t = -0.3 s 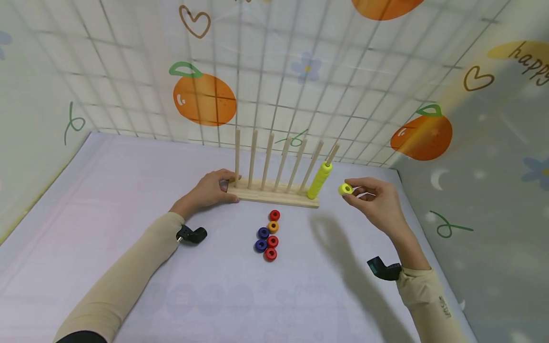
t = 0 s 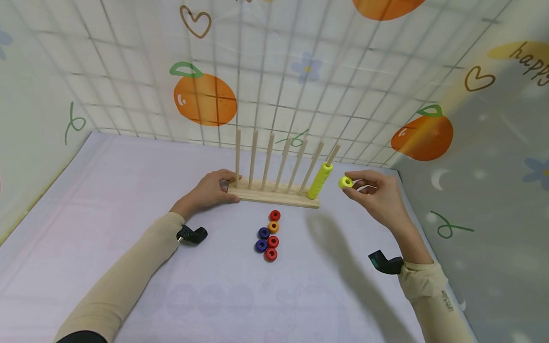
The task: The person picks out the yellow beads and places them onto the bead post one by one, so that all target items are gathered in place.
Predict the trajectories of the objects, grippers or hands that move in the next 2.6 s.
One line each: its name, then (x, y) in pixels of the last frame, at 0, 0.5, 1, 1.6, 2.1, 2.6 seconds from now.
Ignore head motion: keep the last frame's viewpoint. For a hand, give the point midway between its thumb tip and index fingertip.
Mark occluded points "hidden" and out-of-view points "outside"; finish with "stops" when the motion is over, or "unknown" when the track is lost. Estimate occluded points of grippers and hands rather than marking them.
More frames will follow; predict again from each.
yellow bead: (346, 183) (347, 168) (351, 152) (343, 141) (339, 143) (330, 157)
right hand: (343, 184) (345, 168) (348, 153) (340, 142) (336, 144) (334, 150)

